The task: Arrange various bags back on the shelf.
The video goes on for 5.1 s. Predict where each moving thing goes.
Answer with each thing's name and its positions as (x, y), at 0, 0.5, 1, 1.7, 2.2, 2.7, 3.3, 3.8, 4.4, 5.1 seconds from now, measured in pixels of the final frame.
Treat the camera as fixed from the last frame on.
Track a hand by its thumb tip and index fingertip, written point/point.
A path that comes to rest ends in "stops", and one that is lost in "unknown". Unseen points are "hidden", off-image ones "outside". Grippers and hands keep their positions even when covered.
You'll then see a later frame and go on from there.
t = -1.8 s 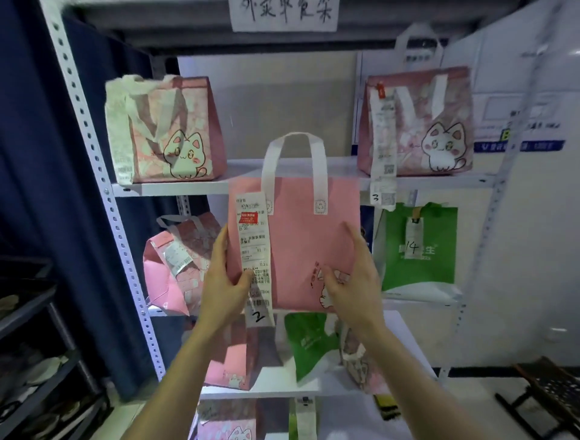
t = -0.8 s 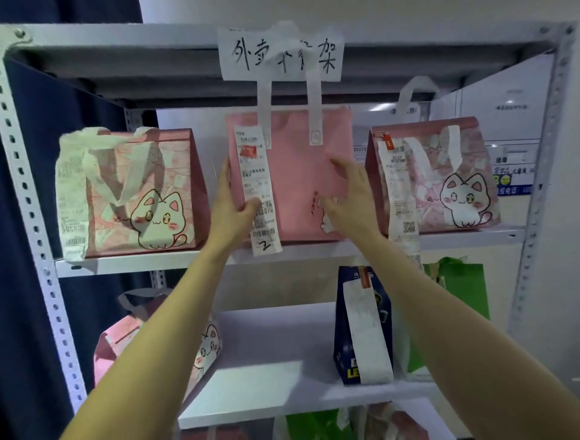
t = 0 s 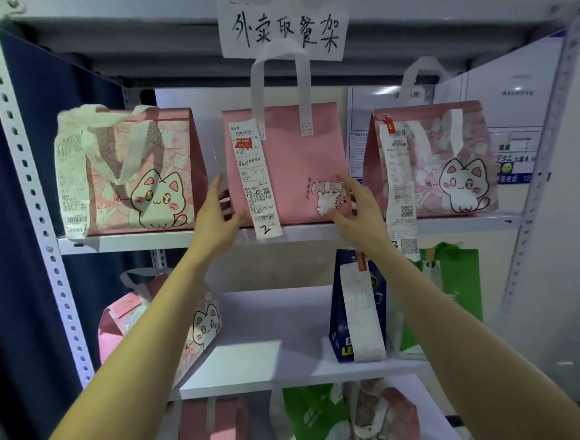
plain pink bag with receipt marked 2: (286, 166) (289, 185) (289, 185) (289, 185) (289, 185) (289, 185) (289, 185) hidden hidden hidden
pink patterned cat bag with small label: (154, 327) (154, 327) (154, 327) (162, 328) (194, 325) (233, 322) (239, 331) (273, 403) outside outside
left hand: (243, 209)/(218, 172) (220, 314)/(215, 280) outside/(177, 408) (148, 338)/(138, 344) (149, 331)/(157, 324) (184, 316)/(188, 315) (194, 330)/(199, 320) (216, 413)/(221, 396) outside outside
right hand: (330, 210)/(337, 173) (331, 310)/(336, 280) outside/(268, 398) (215, 394)/(225, 367) (238, 355)/(264, 325) (260, 336)/(274, 324) (278, 337)/(286, 329) (334, 405)/(340, 402) outside outside

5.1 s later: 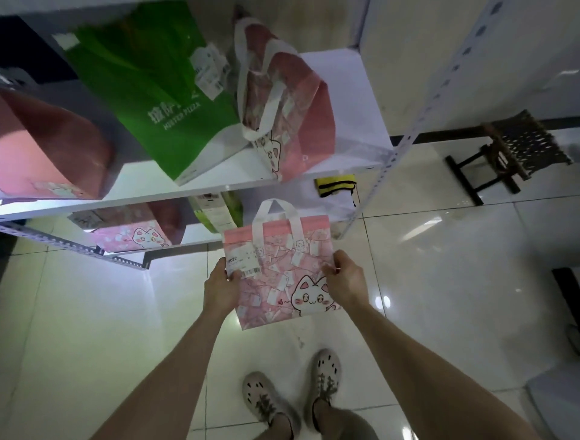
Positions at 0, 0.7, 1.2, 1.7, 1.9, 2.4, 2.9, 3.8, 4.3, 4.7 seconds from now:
pink patterned cat bag with small label: (281, 270) (282, 201) (281, 203) (281, 209) stops
pink patterned cat bag with long receipt: (285, 104) (285, 104) (285, 104) (285, 104) (285, 126) (296, 105) (293, 111) (285, 114) stops
green Mister Pizza bag with barcode label: (163, 95) (163, 95) (163, 95) (163, 95) (163, 95) (171, 96) (163, 99) (151, 128) (133, 144) (133, 144)
left hand: (236, 270)/(234, 263) (250, 202)/(248, 196) (255, 207)/(247, 199) (225, 209)/(227, 205) (216, 194)/(219, 190) (213, 163)/(196, 138) (173, 167)/(159, 152) (131, 168)/(129, 165) (165, 216)/(162, 214) (205, 220)/(201, 221)
right hand: (329, 266)/(329, 269) (320, 204)/(317, 205) (313, 207)/(317, 206) (273, 194)/(274, 199) (269, 172)/(287, 169) (320, 142)/(322, 143) (306, 148)/(321, 136) (203, 152)/(212, 149) (228, 214)/(229, 213) (229, 213)/(233, 215)

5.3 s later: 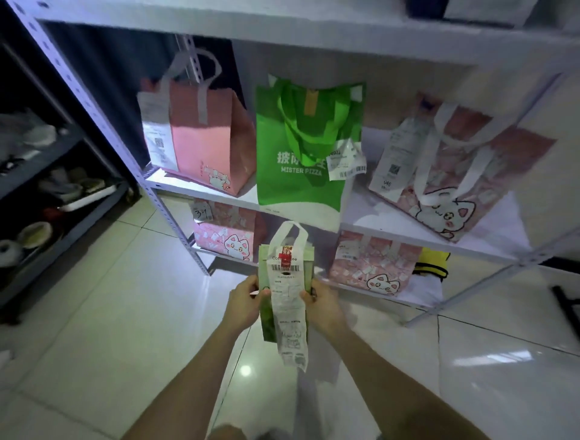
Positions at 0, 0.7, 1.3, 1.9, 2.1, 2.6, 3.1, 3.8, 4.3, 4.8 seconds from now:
narrow light green bag with long receipt: (285, 294) (132, 5) outside outside outside outside stops
blue and white paper bag with receipt: (471, 13) (471, 13) (471, 13) outside outside outside outside outside outside outside
left hand: (269, 290)/(271, 286) (114, 43)/(108, 52) outside outside outside outside outside outside outside outside
right hand: (302, 292)/(297, 291) (222, 43)/(224, 51) outside outside outside outside outside outside outside outside

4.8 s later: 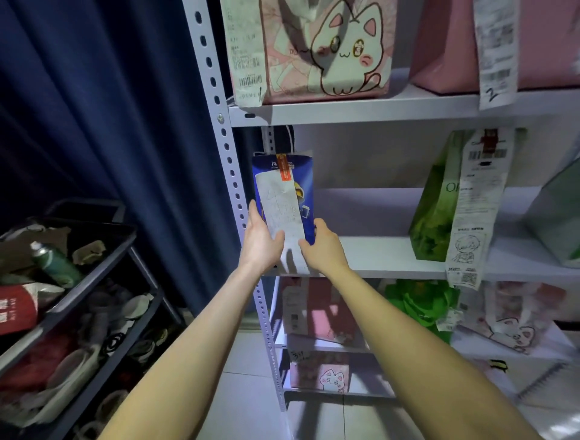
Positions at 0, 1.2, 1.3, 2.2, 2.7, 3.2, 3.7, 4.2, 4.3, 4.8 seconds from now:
narrow light green bag with long receipt: (467, 198) (467, 198) (467, 198) (467, 198) (467, 198) (461, 200) (549, 202) (564, 200) stops
green Mister Pizza bag marked 14: (558, 216) (563, 208) (550, 210) (495, 262) (393, 261) (392, 240) (447, 209) (450, 206) (439, 206) (397, 208)
left hand: (277, 229)/(253, 200) outside/(569, 220) outside/(569, 220) (573, 330)/(561, 321) (420, 326)/(422, 345) (403, 291)/(404, 308) (449, 249)/(454, 255) (432, 235)/(436, 241) (421, 233)/(424, 238) (374, 244)/(367, 234)
right hand: (302, 240)/(308, 228) outside outside outside (522, 274)/(510, 278) (469, 225)/(467, 225) (567, 228)/(561, 230) (546, 237)/(545, 225) (498, 238)/(491, 238) (446, 247)/(434, 246)

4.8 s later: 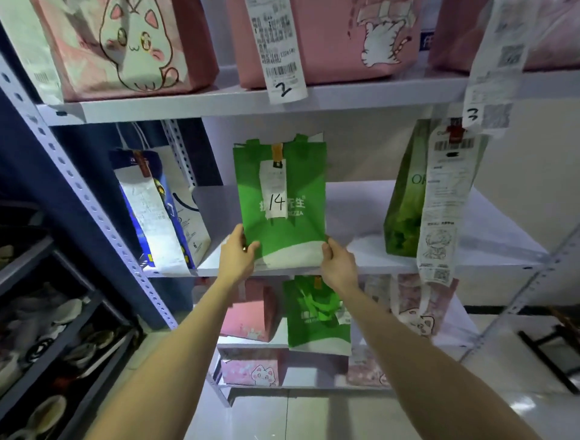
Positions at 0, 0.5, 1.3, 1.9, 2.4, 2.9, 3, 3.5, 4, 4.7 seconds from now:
green Mister Pizza bag marked 14: (283, 204) (273, 199) stops
pink patterned cat bag with handwritten number label: (250, 368) (250, 368) (250, 368) (250, 368) (250, 368) (250, 368) (250, 368) (250, 368) (253, 364) outside
left hand: (257, 242)/(253, 231) (246, 251)/(244, 235) (240, 328)/(243, 320) (231, 371)/(231, 363) (288, 362)/(289, 352) (256, 406)/(257, 398) (242, 405)/(244, 400) (237, 392)/(232, 388) (228, 379)/(228, 371) outside
right hand: (328, 242)/(324, 241) (318, 249)/(319, 242) (299, 343)/(298, 332) (297, 366)/(295, 357) (355, 368)/(351, 360) (310, 404)/(307, 394) (294, 404)/(293, 395) (269, 392)/(277, 387) (277, 380)/(277, 377) outside

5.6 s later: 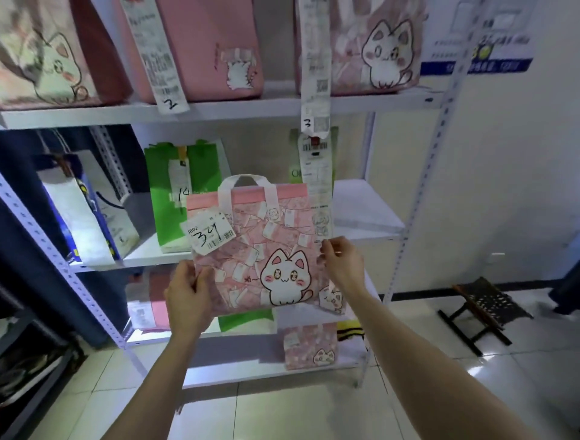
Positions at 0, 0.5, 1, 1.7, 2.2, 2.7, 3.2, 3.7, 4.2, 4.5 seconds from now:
narrow light green bag with long receipt: (314, 177) (314, 173) (387, 180) (386, 174) (384, 178) (385, 179) (407, 241) (355, 365) (229, 364) (200, 349)
pink patterned cat bag with handwritten number label: (256, 249) (265, 241) (316, 219) (297, 189) (303, 193) (305, 194) stops
left hand: (207, 269)/(201, 277) (216, 260)/(213, 267) (266, 234)/(262, 239) (256, 203)/(256, 207) (267, 208)/(266, 210) (271, 211)/(267, 211) (282, 267)/(274, 257) (306, 364)/(303, 358) (209, 367)/(212, 360) (180, 357)/(185, 352)
right hand: (328, 239)/(325, 246) (325, 197)/(325, 197) (390, 200)/(387, 203) (396, 196)/(393, 199) (398, 201)/(395, 204) (401, 203)/(398, 204) (431, 251)/(428, 256) (376, 351)/(374, 356) (265, 354)/(264, 360) (251, 342)/(254, 346)

